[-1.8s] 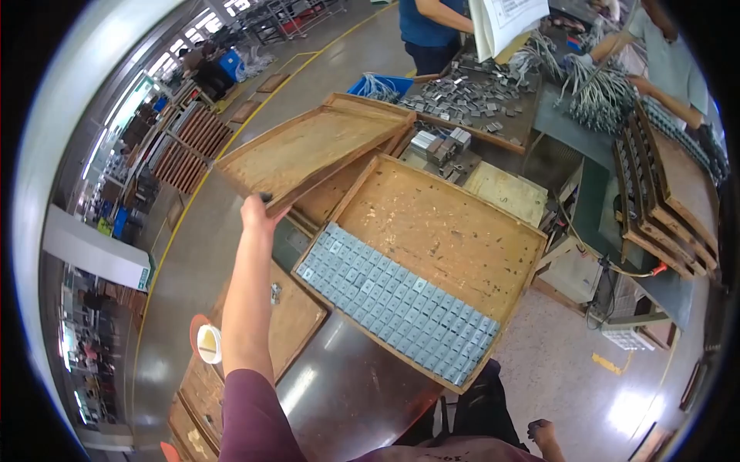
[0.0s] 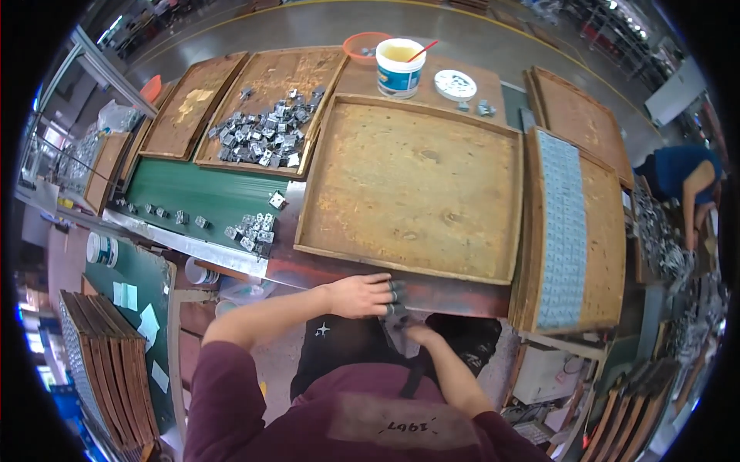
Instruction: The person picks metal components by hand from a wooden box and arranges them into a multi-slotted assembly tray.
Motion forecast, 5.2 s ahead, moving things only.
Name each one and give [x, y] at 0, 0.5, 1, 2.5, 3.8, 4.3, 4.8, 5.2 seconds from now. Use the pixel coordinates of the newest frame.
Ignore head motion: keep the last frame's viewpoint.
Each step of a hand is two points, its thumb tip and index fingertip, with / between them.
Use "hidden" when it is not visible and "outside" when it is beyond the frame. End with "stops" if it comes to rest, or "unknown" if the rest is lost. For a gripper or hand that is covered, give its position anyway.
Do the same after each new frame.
bunch of metal components: [252, 231] [252, 231] [252, 231] [246, 203] [410, 135] stops
metal lock body: [277, 201] [277, 201] [277, 201] hidden [282, 216] [468, 164] hidden hidden
metal lock body: hidden hidden hidden hidden [220, 232] [435, 231] [411, 175] [425, 232]
left hand: [368, 307]/[397, 301] [366, 332]/[392, 333] [380, 316]/[406, 315] [251, 226]/[233, 198] [221, 234]/[214, 222] [420, 247]/[432, 235] [407, 178]/[416, 166] [436, 234]/[431, 221]
right hand: [396, 335]/[398, 332] [378, 320]/[369, 316] [416, 326]/[409, 319] [268, 221]/[258, 189] [290, 225]/[281, 212] [468, 158]/[472, 149] [572, 158]/[576, 165] [586, 152]/[586, 156]

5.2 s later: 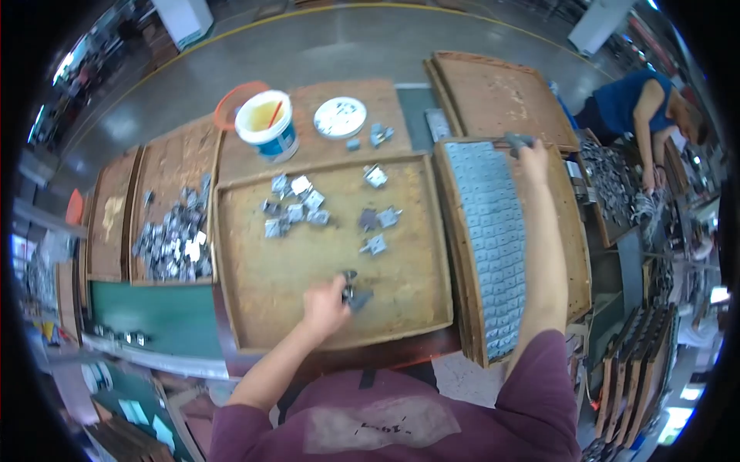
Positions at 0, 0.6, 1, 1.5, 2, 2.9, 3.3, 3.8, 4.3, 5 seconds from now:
metal lock body: [349, 295] [315, 340] [301, 345] [317, 369] [314, 397] [323, 385] [331, 399] [237, 337] [235, 311] [423, 301]
gray square metal cover: [516, 144] [415, 260] [354, 204] [383, 329] [369, 356] [353, 355] hidden hidden hidden hidden
left hand: [360, 293]/[352, 280] [335, 340]/[334, 317] [321, 336]/[315, 317] [335, 352]/[329, 329] [330, 372]/[326, 347] [343, 366]/[332, 336] [364, 385]/[350, 354] [252, 327]/[233, 309] [251, 307]/[241, 293] [416, 310]/[421, 291]
right hand: [510, 137]/[513, 138] [412, 252]/[422, 231] [355, 196]/[360, 180] [382, 329]/[381, 314] [370, 367]/[372, 345] [361, 359]/[358, 350] [346, 389]/[363, 367] [419, 329]/[414, 308] [417, 321]/[412, 313] [500, 211]/[502, 200]

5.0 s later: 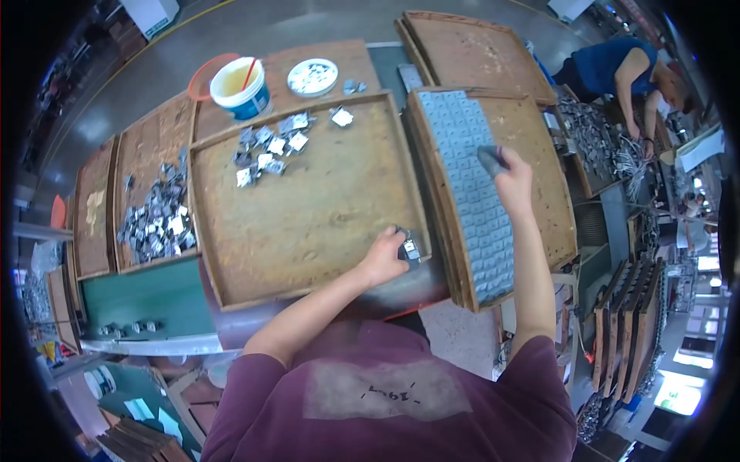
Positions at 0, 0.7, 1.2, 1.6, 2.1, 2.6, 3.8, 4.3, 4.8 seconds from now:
metal lock body: [341, 117] [346, 117] [351, 172] [342, 269] [366, 283] [369, 275] [410, 250] stops
metal lock body: hidden [248, 175] [248, 175] [248, 175] [248, 175] [248, 175] [248, 175] [243, 177] [280, 264]
gray square metal cover: hidden [495, 101] [468, 189] [387, 261] [384, 285] [380, 279] hidden hidden hidden
gray square metal cover: hidden hidden hidden hidden hidden hidden [493, 112] [455, 164] [406, 251]
left hand: [402, 261]/[406, 242] [349, 150]/[353, 132] [349, 165]/[350, 148] [345, 281]/[343, 247] [356, 296]/[365, 267] [374, 293]/[367, 249] [380, 246]/[378, 223] [253, 182]/[244, 180] [277, 246]/[278, 229]
right hand: [483, 159]/[484, 149] [490, 96]/[494, 95] [472, 178]/[470, 165] [384, 272]/[389, 245] [389, 297]/[391, 279] [380, 294]/[387, 267] [493, 105]/[492, 107] [460, 155]/[456, 143] [402, 242]/[401, 227]

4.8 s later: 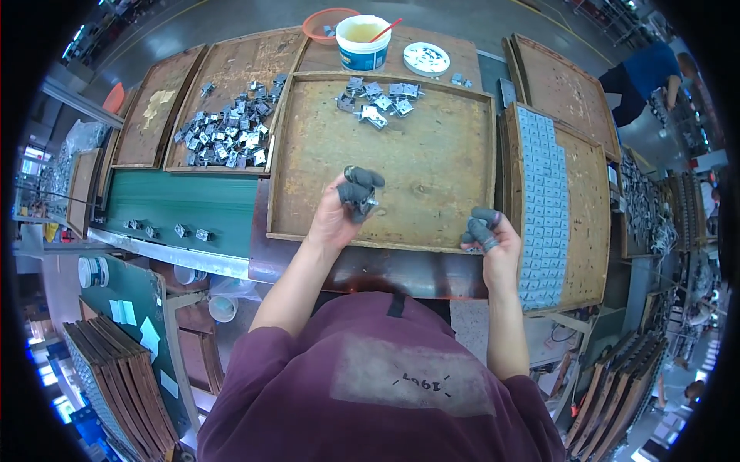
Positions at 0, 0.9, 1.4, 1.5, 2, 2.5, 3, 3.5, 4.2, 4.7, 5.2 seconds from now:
metal lock body: [365, 202] [426, 240] [444, 234] [442, 229] [452, 230] [455, 227] [468, 258] [455, 240] [464, 238] stops
metal lock body: [202, 234] [202, 234] [202, 234] [202, 234] [202, 234] [202, 234] [202, 234] [202, 234] [202, 234] [307, 204] [417, 242]
gray square metal cover: [474, 234] [439, 243] [450, 237] [454, 238] [456, 237] [459, 234] hidden hidden hidden hidden hidden
gray square metal cover: hidden hidden hidden hidden hidden hidden hidden hidden [561, 167] [452, 227] [438, 248]
left hand: [362, 188]/[366, 173] [414, 251]/[428, 223] [431, 244]/[445, 212] [432, 243]/[442, 210] [433, 245]/[453, 219] [441, 250]/[454, 209] [461, 276]/[478, 236] [438, 250]/[450, 233] [234, 223]/[227, 219] [312, 219]/[307, 190] [408, 253]/[421, 224]
right hand: [473, 225]/[475, 212] [444, 254]/[450, 239] [453, 244]/[460, 232] [451, 251]/[461, 237] [461, 247]/[464, 231] [462, 244]/[469, 227] [449, 274]/[465, 267] [575, 165]/[574, 167] [566, 159]/[564, 149] [451, 221]/[452, 206] [438, 256]/[450, 239]

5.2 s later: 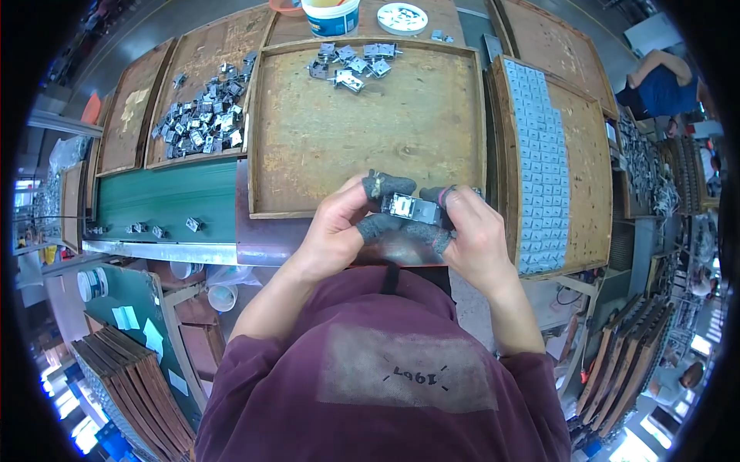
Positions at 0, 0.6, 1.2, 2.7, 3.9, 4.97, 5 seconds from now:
metal lock body: [401, 207] [419, 210] [426, 203] hidden [448, 198] stops
metal lock body: [194, 224] [194, 224] [194, 224] [338, 194] [438, 231] [435, 201] [435, 201]
gray square metal cover: hidden hidden hidden [403, 191] [448, 234] hidden hidden
left hand: [393, 221]/[405, 187] [433, 237]/[428, 177] [419, 215]/[429, 185] [335, 208]/[333, 174] [437, 253]/[443, 204] [365, 108]/[356, 93] [355, 98]/[346, 87]
right hand: [427, 222]/[438, 201] [421, 228]/[443, 202] [559, 154]/[557, 153] [401, 200]/[401, 170] [425, 248]/[441, 234] [564, 117]/[566, 119] [565, 114]/[567, 115]

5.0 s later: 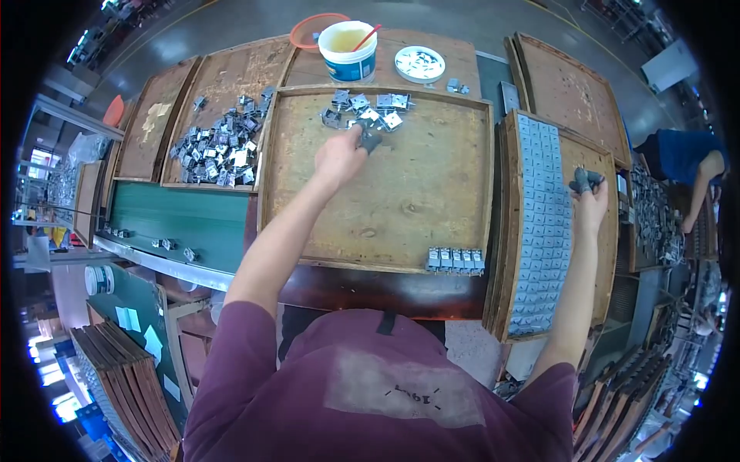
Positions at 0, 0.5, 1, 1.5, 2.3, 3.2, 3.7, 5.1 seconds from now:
metal lock body: [367, 134] [358, 185] [358, 245] [381, 268] [406, 275] [401, 255] [424, 256] [413, 267]
metal lock body: hidden [201, 257] [201, 257] [201, 257] [201, 257] [201, 257] [201, 257] [363, 308]
gray square metal cover: [578, 185] [490, 246] [449, 268] [442, 282] [419, 276] hidden hidden hidden
gray square metal cover: hidden hidden hidden hidden hidden hidden [582, 191] [398, 296]
left hand: [367, 147]/[360, 133] [359, 192]/[362, 175] [367, 258]/[381, 217] [377, 269]/[392, 234] [403, 299]/[414, 255] [391, 266]/[407, 240] [409, 269]/[413, 249] [376, 306]/[387, 281]
right hand: [577, 172]/[579, 172] [494, 238]/[496, 224] [455, 261]/[456, 245] [432, 288]/[442, 266] [429, 288]/[429, 273] [568, 208]/[567, 211] [584, 184]/[582, 185] [403, 305]/[409, 293]

